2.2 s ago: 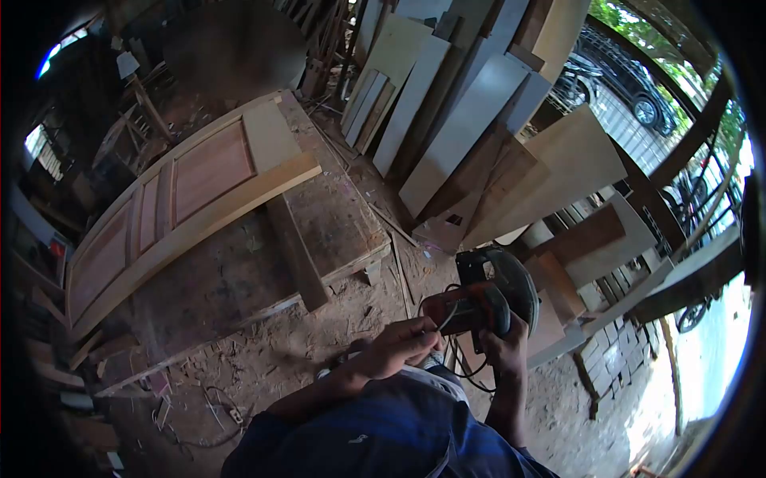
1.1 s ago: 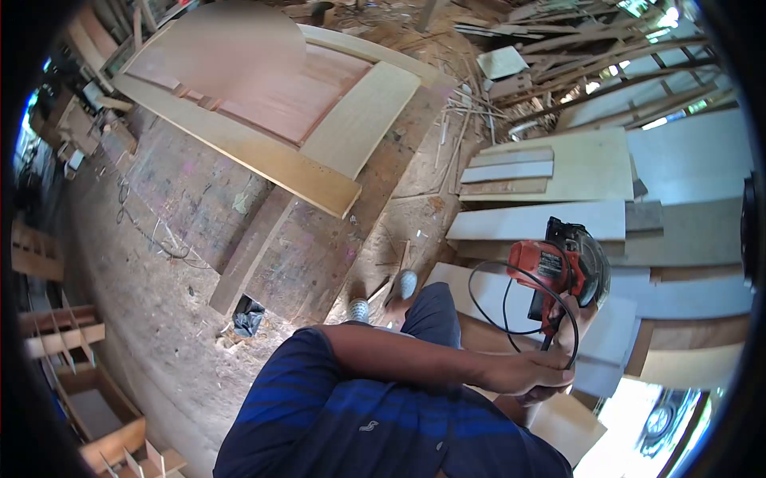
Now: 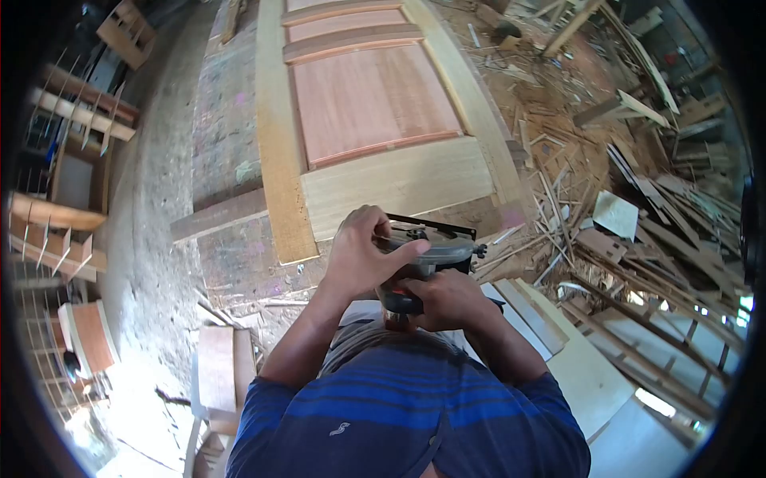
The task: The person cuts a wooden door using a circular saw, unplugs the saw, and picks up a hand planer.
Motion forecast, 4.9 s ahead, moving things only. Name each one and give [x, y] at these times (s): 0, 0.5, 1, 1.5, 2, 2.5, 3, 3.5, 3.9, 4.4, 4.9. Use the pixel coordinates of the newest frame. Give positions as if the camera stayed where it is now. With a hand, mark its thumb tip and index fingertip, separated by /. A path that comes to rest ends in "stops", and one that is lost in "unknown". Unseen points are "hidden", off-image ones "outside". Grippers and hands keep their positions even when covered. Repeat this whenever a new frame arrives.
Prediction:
red and grey circular saw: [421, 261] [401, 242] [366, 240] [364, 239] [374, 238] [374, 234] [363, 236] [360, 237] [356, 238] [351, 239] [348, 239]
left hand: [423, 248]/[385, 240] [344, 227]/[322, 247] [317, 225]/[297, 242] [371, 284]/[358, 276] [352, 269]/[365, 262] [351, 260]/[363, 254] [345, 265]/[356, 257] [338, 265]/[349, 256] [333, 264]/[346, 256] [328, 268]/[342, 259] [323, 270]/[337, 262]
right hand: [408, 321]/[405, 290] [423, 291]/[405, 270] [381, 280]/[368, 265] [390, 270]/[373, 257] [403, 265]/[389, 253] [402, 263]/[388, 254] [390, 265]/[382, 258] [388, 264]/[376, 260] [382, 267]/[372, 262] [376, 267]/[368, 262] [377, 263]/[364, 262]

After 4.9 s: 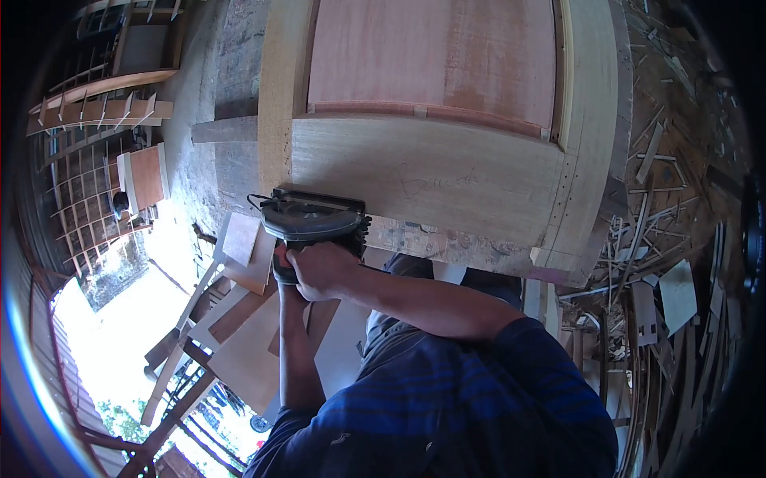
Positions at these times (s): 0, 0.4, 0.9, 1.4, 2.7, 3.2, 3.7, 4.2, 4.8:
red and grey circular saw: [312, 223] [309, 222] [305, 222] [300, 219] [281, 216] [274, 214] [264, 213] [258, 230] [278, 291]
left hand: [280, 246]/[302, 236] [278, 243]/[300, 234] [273, 241]/[293, 232] [271, 239]/[292, 230] [256, 238]/[274, 231] [262, 244]/[265, 232] [243, 237]/[259, 229] [276, 278]/[251, 248] [270, 324]/[265, 279]
right hand: [309, 284]/[306, 269] [300, 284]/[302, 266] [294, 280]/[297, 265] [294, 277]/[291, 263] [269, 272]/[272, 258] [261, 269]/[260, 251] [250, 267]/[250, 246] [246, 282]/[242, 258] [277, 352]/[272, 322]

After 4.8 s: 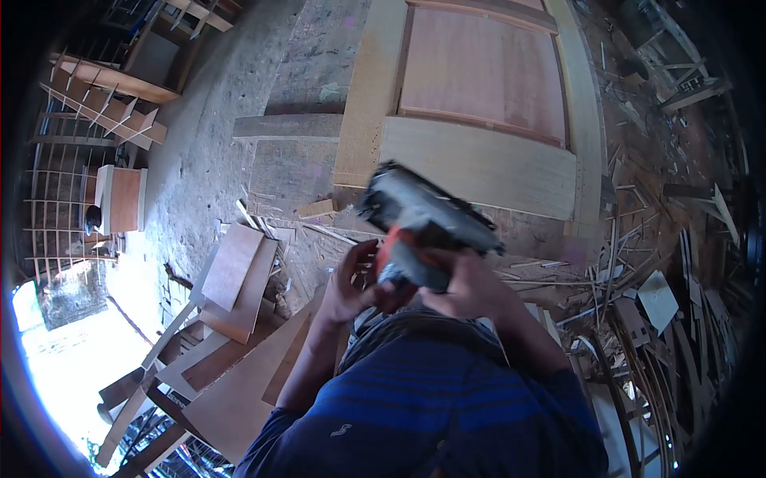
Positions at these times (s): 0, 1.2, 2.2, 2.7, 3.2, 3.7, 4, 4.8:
red and grey circular saw: [421, 227] [458, 287] [529, 278] [526, 264] stops
left hand: [388, 282]/[369, 241] [373, 191]/[397, 165] [545, 293]/[561, 281] [529, 286]/[535, 269] [529, 288]/[532, 277] [529, 286]/[533, 276] [531, 286]/[533, 277] [538, 275]/[534, 269]
right hand: [425, 293]/[415, 259] [426, 305]/[447, 295] [473, 234]/[491, 232] [476, 234]/[483, 230] [474, 235]/[479, 230] [470, 227]/[481, 227] [470, 228]/[480, 230] [472, 234]/[477, 235]

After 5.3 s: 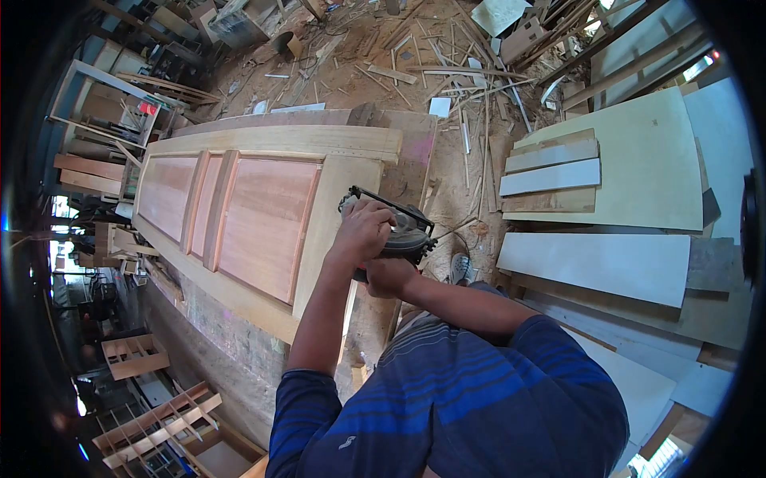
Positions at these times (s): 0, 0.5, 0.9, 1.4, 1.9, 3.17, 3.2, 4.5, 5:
red and grey circular saw: [390, 231] [390, 228] [395, 220] [392, 193] [372, 191] [344, 194] stops
left hand: [384, 225]/[389, 223] [365, 198]/[357, 182] [379, 178]/[358, 172] [397, 154]/[371, 137] [392, 160]/[372, 137] [342, 303]/[317, 276] stops
right hand: [361, 280]/[364, 268] [365, 275]/[370, 254] [381, 255]/[384, 234] [363, 226]/[371, 204] [322, 203]/[313, 202] [309, 184]/[324, 181] stops

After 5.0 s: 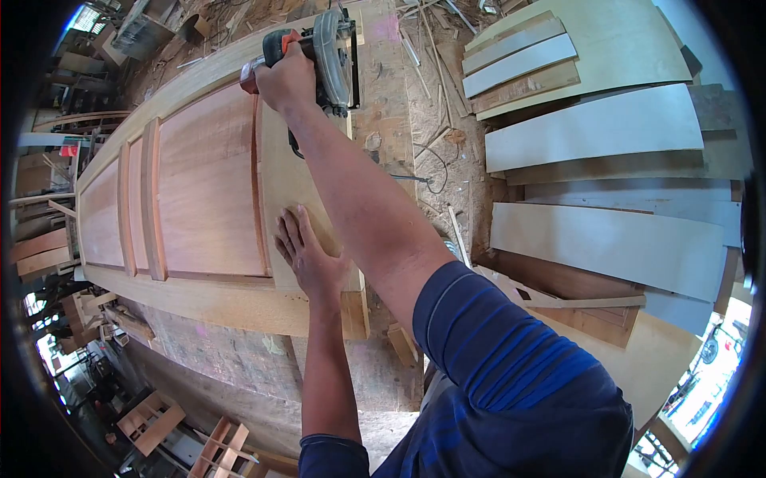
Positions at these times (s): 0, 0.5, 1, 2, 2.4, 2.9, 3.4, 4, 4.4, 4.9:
red and grey circular saw: [316, 63] [316, 58] [316, 53] [319, 39] [318, 35] [319, 26] [319, 22] [318, 18] stops
right hand: [259, 69]/[283, 56] [261, 63]/[284, 50] [261, 58]/[283, 47] [262, 42]/[285, 34] [265, 41]/[286, 31] [267, 33]/[286, 24] [266, 28]/[288, 19] [266, 24]/[287, 14] [268, 20]/[288, 11] [268, 16]/[291, 7]

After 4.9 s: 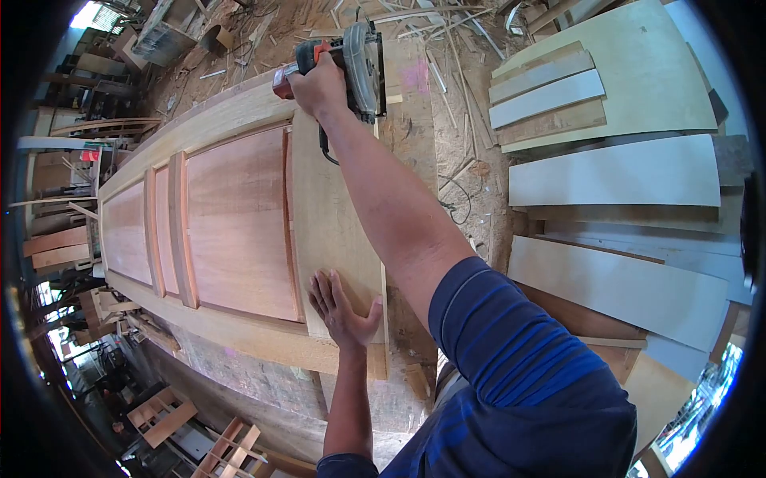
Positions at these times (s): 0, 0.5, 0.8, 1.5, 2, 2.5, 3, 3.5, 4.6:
red and grey circular saw: [342, 72] [338, 69] [330, 72] [314, 78] [314, 76] [320, 76] stops
right hand: [292, 76]/[316, 63] [290, 76]/[304, 66] [289, 79]/[301, 66] [287, 77]/[294, 71] [287, 79]/[295, 72] [291, 77]/[299, 70] stops

